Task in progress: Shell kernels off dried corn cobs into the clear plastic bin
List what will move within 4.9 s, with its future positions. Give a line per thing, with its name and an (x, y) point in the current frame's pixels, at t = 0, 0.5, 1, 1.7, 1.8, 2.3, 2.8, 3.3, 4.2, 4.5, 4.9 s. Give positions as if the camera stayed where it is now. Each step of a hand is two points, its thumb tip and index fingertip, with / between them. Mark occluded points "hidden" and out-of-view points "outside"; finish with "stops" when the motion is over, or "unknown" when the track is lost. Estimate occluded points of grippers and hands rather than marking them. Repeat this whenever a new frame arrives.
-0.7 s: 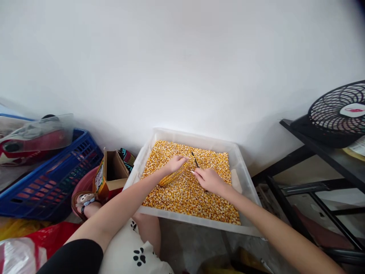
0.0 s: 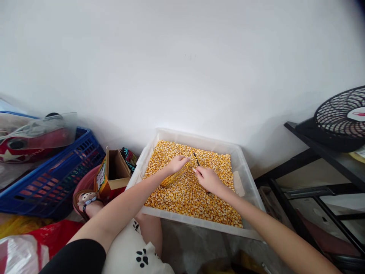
dried yellow corn cob: (174, 174) (175, 175) (176, 177) (177, 176) (176, 176) (174, 173) (173, 173) (179, 171) (180, 170) (180, 170) (176, 174)
small green shelling tool: (193, 170) (193, 170) (193, 171) (194, 171) (194, 170) (202, 173) (200, 183) stops
left hand: (190, 158)/(185, 166) (190, 158)/(185, 166) (191, 160)/(187, 167) (192, 163)/(191, 170) (191, 162)/(192, 169) (190, 160)/(187, 163) (188, 167)/(185, 160) (184, 146)/(185, 150) (179, 144)/(184, 149) (180, 144)/(183, 148) (188, 152)/(186, 152)
right hand: (196, 171)/(197, 176) (195, 171)/(196, 177) (194, 170)/(195, 178) (195, 172)/(199, 176) (194, 170)/(198, 175) (199, 170)/(203, 176) (189, 153)/(185, 158) (186, 152)/(182, 150) (188, 152)/(184, 148) (186, 155)/(184, 148) (187, 160)/(183, 153)

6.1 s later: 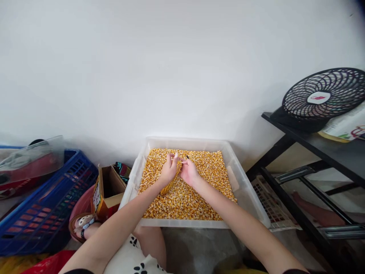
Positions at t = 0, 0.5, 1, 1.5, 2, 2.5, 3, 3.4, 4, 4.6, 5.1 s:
left hand: (177, 156)/(176, 157) (180, 160)/(178, 159) (170, 153)/(173, 156) (169, 151)/(173, 155) (172, 152)/(176, 154) stops
right hand: (183, 163)/(178, 158) (179, 162)/(178, 160) (175, 160)/(173, 156) (178, 156)/(174, 152) (178, 161)/(175, 155) (176, 162)/(176, 158) (177, 161)/(174, 156) (180, 159)/(176, 155) (178, 159)/(174, 155) (176, 159)/(173, 155) (176, 162)/(174, 156)

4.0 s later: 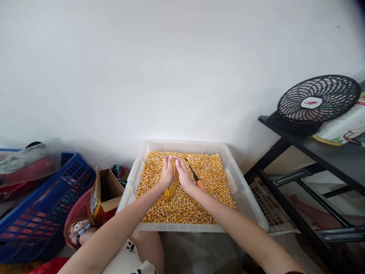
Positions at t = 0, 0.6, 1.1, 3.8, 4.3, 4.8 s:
dried yellow corn cob: (171, 183) (169, 182) (169, 183) (169, 182) (171, 179) (173, 159)
left hand: (170, 157)/(172, 159) (170, 156)/(172, 160) (170, 156)/(174, 157) (168, 154)/(175, 157) (167, 152)/(175, 157) (163, 151)/(161, 151)
right hand: (176, 162)/(173, 158) (175, 162)/(171, 158) (174, 166)/(172, 159) (173, 163)/(171, 158) (181, 157)/(173, 157) (179, 163)/(179, 163)

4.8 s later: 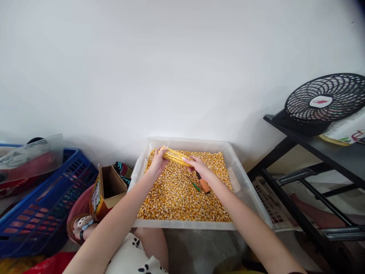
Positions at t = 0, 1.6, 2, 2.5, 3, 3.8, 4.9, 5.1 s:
dried yellow corn cob: (177, 157) (170, 164) (167, 171) (167, 175) (167, 176) stops
small green shelling tool: (196, 186) (199, 188) (198, 190) (181, 172) (179, 173) stops
left hand: (167, 148)/(164, 148) (164, 149)/(174, 157) (167, 152)/(170, 159) (166, 153)/(170, 161) (168, 154)/(170, 160) (171, 154)/(171, 159) (173, 156)/(171, 163) (173, 156)/(171, 163)
right hand: (182, 160)/(183, 160) (192, 186)/(197, 186) (195, 189)/(195, 190) (179, 171)/(181, 175) (177, 172)/(179, 176) stops

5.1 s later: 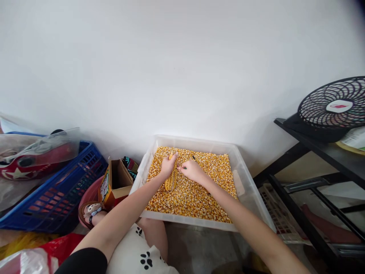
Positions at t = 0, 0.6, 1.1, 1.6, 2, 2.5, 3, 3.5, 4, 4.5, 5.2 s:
small green shelling tool: (182, 168) (182, 172) (181, 169) (186, 168) (183, 170) (184, 169) (181, 172) (184, 172) (187, 175) (187, 169) (187, 173)
left hand: (178, 154)/(176, 161) (177, 154)/(176, 161) (177, 155)/(176, 161) (186, 159)/(183, 164) (183, 157)/(182, 162) (182, 156)/(181, 163) (177, 154)/(176, 160) (185, 159)/(182, 165) (190, 164)/(186, 169) (181, 154)/(179, 163) (186, 158)/(182, 168)
right hand: (179, 169)/(182, 175) (179, 170)/(180, 176) (178, 169)/(182, 176) (184, 172)/(191, 173) (181, 173)/(189, 176) (180, 172)/(188, 176) (178, 171)/(180, 178) (182, 175)/(191, 178) (185, 180)/(192, 181) (182, 172)/(190, 177) (185, 176)/(189, 181)

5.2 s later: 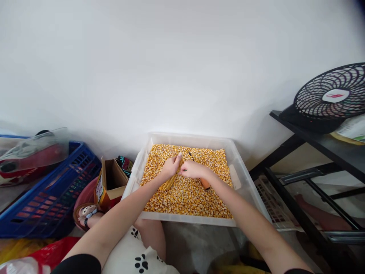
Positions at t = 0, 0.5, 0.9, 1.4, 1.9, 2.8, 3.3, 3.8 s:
dried yellow corn cob: (170, 177) (167, 171) (167, 172) (167, 172) (167, 175) (166, 172) stops
left hand: (181, 155)/(178, 166) (173, 149)/(174, 159) (170, 148)/(176, 154) (171, 148)/(174, 157) (175, 151)/(172, 161) (177, 151)/(173, 160) (175, 149)/(171, 159) (172, 148)/(171, 158)
right hand: (181, 174)/(186, 178) (179, 169)/(185, 174) (176, 165)/(182, 172) (176, 165)/(182, 173) (177, 168)/(181, 176) (177, 170)/(185, 175) (175, 167)/(181, 174) (175, 168)/(177, 175)

